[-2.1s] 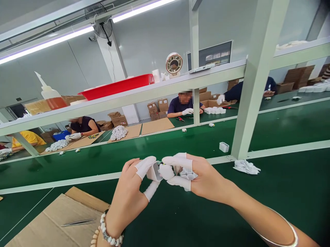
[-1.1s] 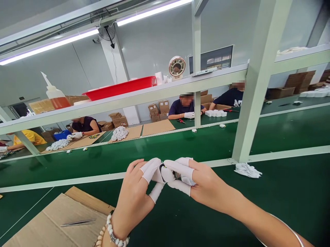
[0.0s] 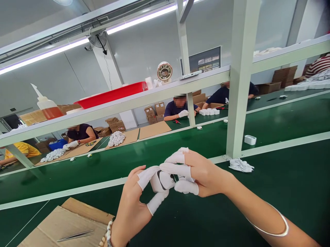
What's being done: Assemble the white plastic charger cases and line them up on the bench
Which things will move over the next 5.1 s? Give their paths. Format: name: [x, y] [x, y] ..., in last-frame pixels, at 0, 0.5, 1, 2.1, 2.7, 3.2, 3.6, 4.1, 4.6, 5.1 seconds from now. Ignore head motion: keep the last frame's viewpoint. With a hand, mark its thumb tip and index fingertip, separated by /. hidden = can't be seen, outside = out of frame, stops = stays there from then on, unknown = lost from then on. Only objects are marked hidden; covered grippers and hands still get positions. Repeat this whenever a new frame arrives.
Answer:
white plastic charger case shell: [157, 183] [163, 188] [167, 189] [170, 208] [169, 202] [168, 202] stops
white charger insert with circuit board: [167, 180] [168, 182] [167, 184] [170, 200] [168, 194] stops
left hand: [161, 190]/[159, 171] [164, 194]/[164, 175] [168, 196]/[167, 176] [158, 211]/[168, 190] [157, 205]/[166, 186] [161, 206]/[170, 184] [156, 205]/[163, 185] [157, 206]/[164, 185] [155, 205]/[162, 184] [155, 204]/[162, 184]
right hand: [175, 191]/[160, 171] [170, 194]/[153, 155] [166, 193]/[150, 157] [166, 195]/[160, 187] [165, 193]/[157, 184] [170, 197]/[158, 186] [167, 186]/[157, 182] [173, 190]/[162, 188] [172, 189]/[161, 188] [171, 186]/[161, 187]

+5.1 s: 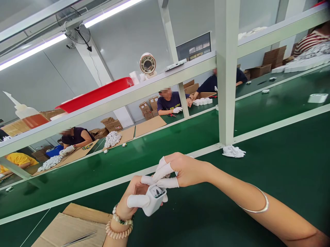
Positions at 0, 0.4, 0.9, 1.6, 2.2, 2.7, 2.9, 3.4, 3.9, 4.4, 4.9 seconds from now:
white plastic charger case shell: [154, 201] [154, 200] [156, 201] [157, 201] [158, 199] [159, 199] [154, 176] [157, 159] [170, 162] stops
white charger insert with circuit board: [157, 192] [160, 193] [161, 193] [162, 194] [162, 194] [161, 195] [156, 170] hidden hidden hidden hidden
left hand: [146, 203]/[152, 182] [149, 203]/[156, 184] [149, 203]/[156, 185] [153, 203]/[160, 185] [153, 202]/[159, 184] [153, 207]/[163, 188] [156, 176]/[155, 163] [161, 160]/[155, 152] [151, 175]/[154, 172] [143, 187]/[154, 189] [131, 187]/[140, 187]
right hand: [162, 183]/[152, 185] [160, 184]/[153, 185] [159, 186]/[153, 185] [159, 188]/[155, 187] [162, 186]/[156, 185] [162, 175]/[156, 174] [169, 159]/[167, 162] unknown

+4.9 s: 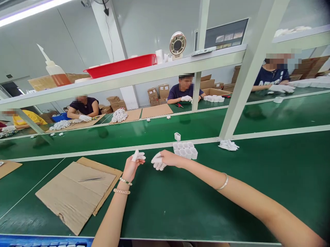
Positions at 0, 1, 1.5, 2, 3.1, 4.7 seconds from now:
left hand: [139, 151]/[144, 154] [137, 151]/[141, 156] [138, 151]/[141, 157] [142, 190]/[145, 193] [143, 155]/[144, 161] [229, 239]/[231, 246]
right hand: [152, 163]/[152, 165] [188, 185]/[184, 190] [189, 187]/[183, 189] [188, 186]/[184, 190] [188, 188]/[183, 192] [194, 178]/[182, 183]

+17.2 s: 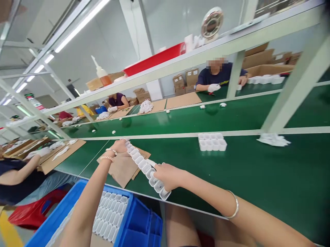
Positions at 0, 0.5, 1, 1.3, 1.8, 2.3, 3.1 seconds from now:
row of white plastic case shells: [145, 167] [175, 161] [176, 161] [176, 159] [177, 156] [178, 155] [178, 154]
right hand: [164, 190]/[159, 181] [198, 179]/[193, 172] [200, 172]/[196, 169] [202, 170]/[190, 165] [206, 159]/[189, 153] [208, 157]/[190, 151] [208, 157]/[198, 155]

